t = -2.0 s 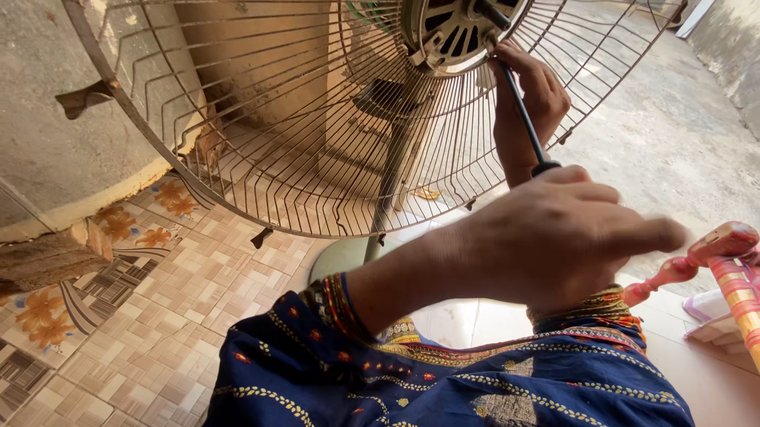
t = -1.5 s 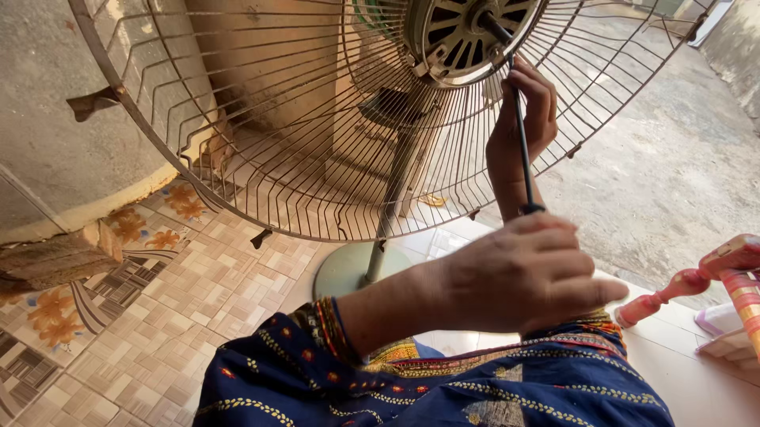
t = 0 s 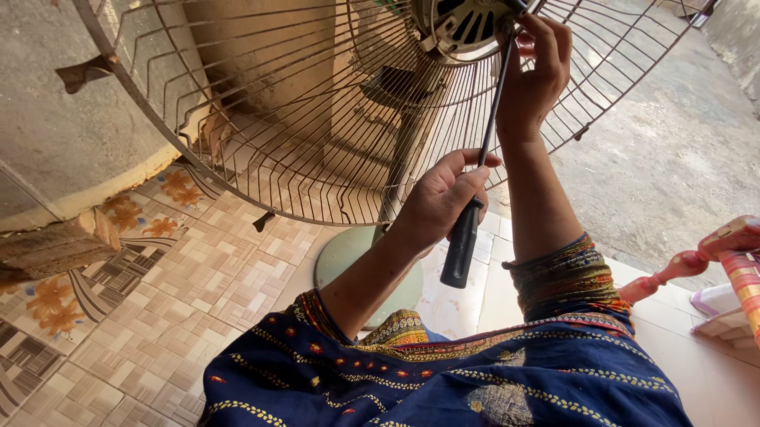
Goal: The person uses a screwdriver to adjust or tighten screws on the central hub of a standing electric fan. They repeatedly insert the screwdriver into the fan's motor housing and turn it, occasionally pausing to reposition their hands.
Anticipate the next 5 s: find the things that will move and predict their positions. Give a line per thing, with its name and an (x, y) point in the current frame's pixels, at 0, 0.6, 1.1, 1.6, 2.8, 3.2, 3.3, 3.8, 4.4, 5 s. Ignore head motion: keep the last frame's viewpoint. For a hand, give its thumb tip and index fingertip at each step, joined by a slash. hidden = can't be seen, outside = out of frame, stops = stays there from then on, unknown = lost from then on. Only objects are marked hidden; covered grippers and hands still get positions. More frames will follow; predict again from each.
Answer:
long black-handled screwdriver: (482, 160) (472, 152) (460, 139) (444, 124) (447, 120) (460, 99) (477, 93) (529, 9) outside outside
left hand: (481, 171)/(496, 163) (472, 164)/(487, 156) (454, 145)/(474, 147) (449, 126)/(449, 129) (444, 135)/(449, 123) (451, 122)/(457, 103) (461, 117)/(468, 98) (503, 28)/(508, 20) outside outside

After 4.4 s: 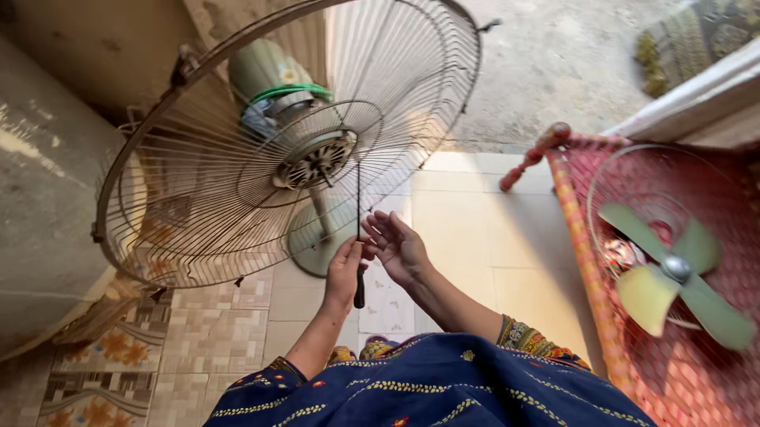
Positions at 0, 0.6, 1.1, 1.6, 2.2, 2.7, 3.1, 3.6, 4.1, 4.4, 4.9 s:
long black-handled screwdriver: (359, 232) (505, 294) (636, 410) outside outside outside outside outside outside outside outside
left hand: (360, 246)/(369, 239) (498, 304)/(509, 307) (624, 417)/(631, 424) outside outside outside outside outside outside outside outside
right hand: (396, 216)/(379, 217) (568, 326)/(546, 311) outside outside outside outside outside outside outside outside outside

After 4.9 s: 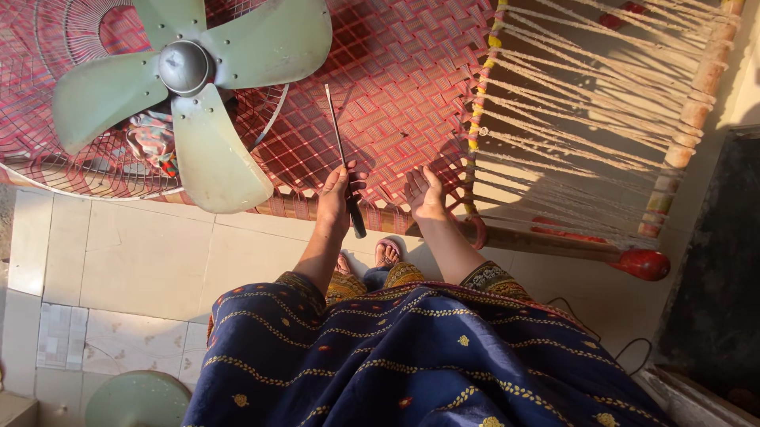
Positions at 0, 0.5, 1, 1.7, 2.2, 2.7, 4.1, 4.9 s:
long black-handled screwdriver: (344, 163) (350, 147) (350, 146) (348, 154) (336, 162) (299, 222) (441, 256) (513, 294)
left hand: (343, 167)/(354, 159) (349, 154)/(360, 147) (350, 153)/(362, 147) (347, 160)/(358, 155) (345, 163)/(350, 159) (300, 220)/(312, 209) (428, 286)/(445, 258) (482, 322)/(513, 297)
right hand: (426, 164)/(422, 163) (420, 130)/(426, 128) (401, 130)/(405, 129) (400, 139)/(403, 137) (410, 140)/(384, 141) (408, 178)/(370, 185) (487, 338)/(513, 299) (497, 344)/(534, 310)

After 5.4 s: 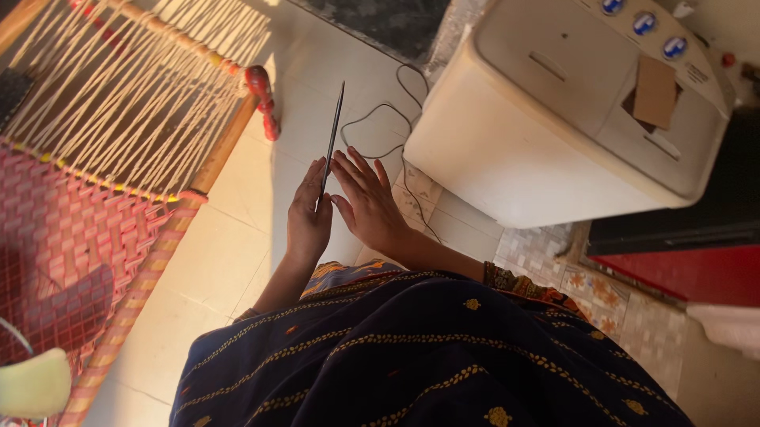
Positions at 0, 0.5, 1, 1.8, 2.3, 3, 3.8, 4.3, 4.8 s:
long black-handled screwdriver: (327, 166) (532, 173) (642, 198) (607, 233) (559, 254) (515, 229) (291, 249) (189, 332) (137, 371)
small metal screw: hidden hidden outside outside (712, 193) (546, 225) (286, 233) (98, 364) outside
left hand: (325, 198)/(325, 165) (501, 196)/(526, 172) (584, 211)/(629, 197) (559, 236)/(594, 229) (521, 254)/(551, 250) (485, 252)/(506, 230) (302, 272)/(296, 245) (210, 347)/(195, 324) (162, 385)/(145, 363)
right hand: (335, 199)/(334, 161) (512, 209)/(538, 177) (596, 224)/(643, 203) (575, 246)/(613, 238) (580, 259)/(604, 253) (549, 224)/(544, 216) (312, 206)/(301, 196) (168, 296)/(148, 278) (87, 329)/(87, 318)

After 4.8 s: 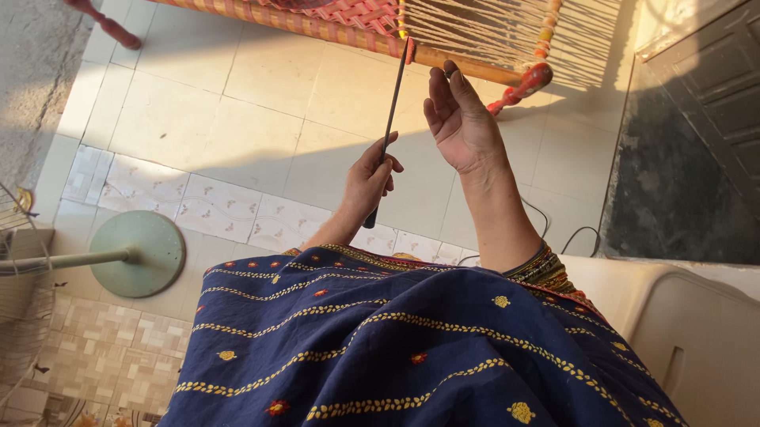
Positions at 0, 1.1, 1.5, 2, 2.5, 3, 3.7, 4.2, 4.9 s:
long black-handled screwdriver: (387, 134) (363, 93) (370, 81) (379, 75) (349, 97) (284, 151) (162, 319) (129, 362) (107, 345)
small metal screw: (449, 72) outside outside outside outside (232, 40) outside outside outside
left hand: (386, 163)/(394, 136) (367, 105)/(368, 92) (376, 92)/(376, 80) (384, 86)/(384, 76) (356, 107)/(356, 96) (293, 159)/(292, 145) (176, 324)/(169, 305) (137, 362)/(131, 347) (119, 341)/(114, 332)
right hand: (456, 78)/(451, 69) (383, 37)/(381, 38) (385, 25)/(381, 22) (400, 5)/outside (359, 19)/(353, 14) (265, 69)/(254, 59) (76, 275)/(60, 274) (19, 351)/(8, 347) (10, 338)/(8, 342)

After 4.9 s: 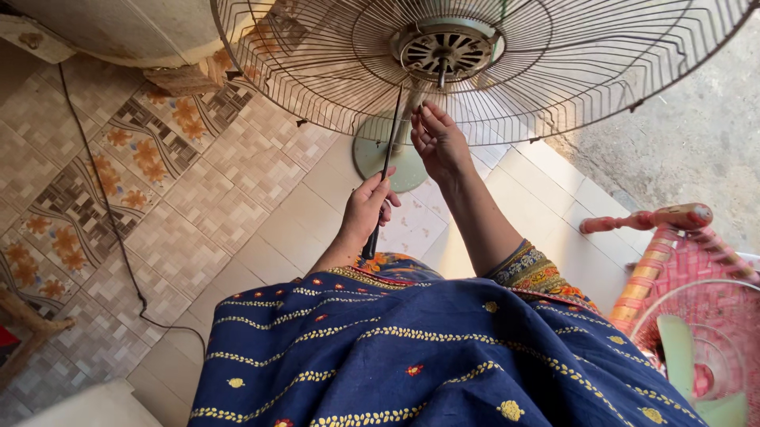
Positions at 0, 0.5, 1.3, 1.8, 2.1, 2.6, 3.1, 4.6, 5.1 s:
long black-handled screwdriver: (386, 168) (376, 150) (359, 148) (338, 153) (339, 154) (338, 159) (338, 156) (260, 191) (259, 196)
small metal screw: (419, 109) (416, 92) (407, 130) (392, 153) (386, 155) (384, 145) (386, 143) (397, 134) (395, 135)
left hand: (384, 183)/(394, 173) (373, 164)/(384, 153) (362, 151)/(361, 142) (342, 161)/(344, 148) (341, 164)/(344, 151) (340, 167)/(342, 155) (341, 166)/(342, 153) (286, 187)/(297, 188) (287, 191)/(297, 192)
right hand: (428, 111)/(426, 104) (424, 95)/(425, 89) (409, 135)/(410, 135) (397, 157)/(399, 156) (388, 157)/(390, 156) (389, 147)/(389, 147) (389, 146)/(391, 144) (402, 137)/(402, 136) (400, 134)/(399, 136)

